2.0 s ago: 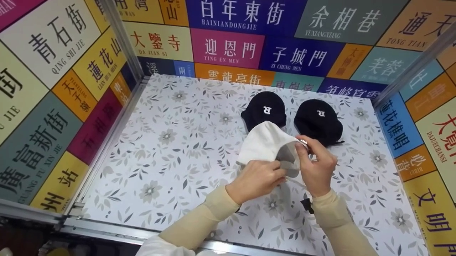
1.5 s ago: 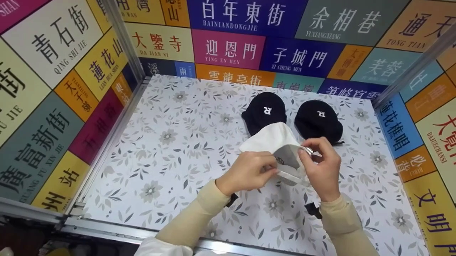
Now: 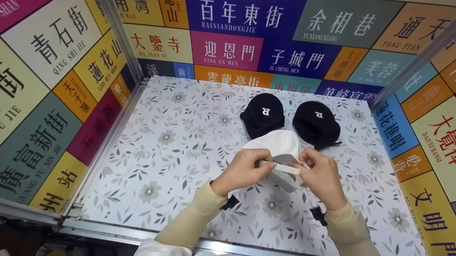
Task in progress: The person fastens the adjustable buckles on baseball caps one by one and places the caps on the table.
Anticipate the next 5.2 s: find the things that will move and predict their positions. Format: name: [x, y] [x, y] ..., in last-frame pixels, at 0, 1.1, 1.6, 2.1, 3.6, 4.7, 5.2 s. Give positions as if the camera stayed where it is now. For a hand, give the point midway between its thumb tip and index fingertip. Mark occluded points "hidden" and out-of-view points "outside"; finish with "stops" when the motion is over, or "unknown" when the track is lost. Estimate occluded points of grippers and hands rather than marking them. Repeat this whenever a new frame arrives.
left hand: [277, 163] [278, 164] [276, 167] [276, 166] [292, 171] [291, 163] [294, 172]
right hand: [301, 161] [300, 170] [304, 171] [302, 170] [291, 172] [298, 160] [299, 161]

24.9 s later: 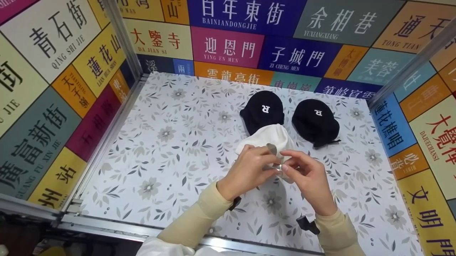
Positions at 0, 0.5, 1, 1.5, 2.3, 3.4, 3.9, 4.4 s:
white baseball cap: [266, 144] [266, 144] [264, 145] [265, 146] [266, 147] [273, 158] [271, 162] [270, 165]
left hand: [285, 165] [285, 165] [283, 166] [285, 167] [281, 164] [286, 178] [286, 181] [289, 175]
right hand: [287, 157] [288, 156] [288, 157] [287, 158] [286, 160] [294, 133] [283, 143] [282, 148]

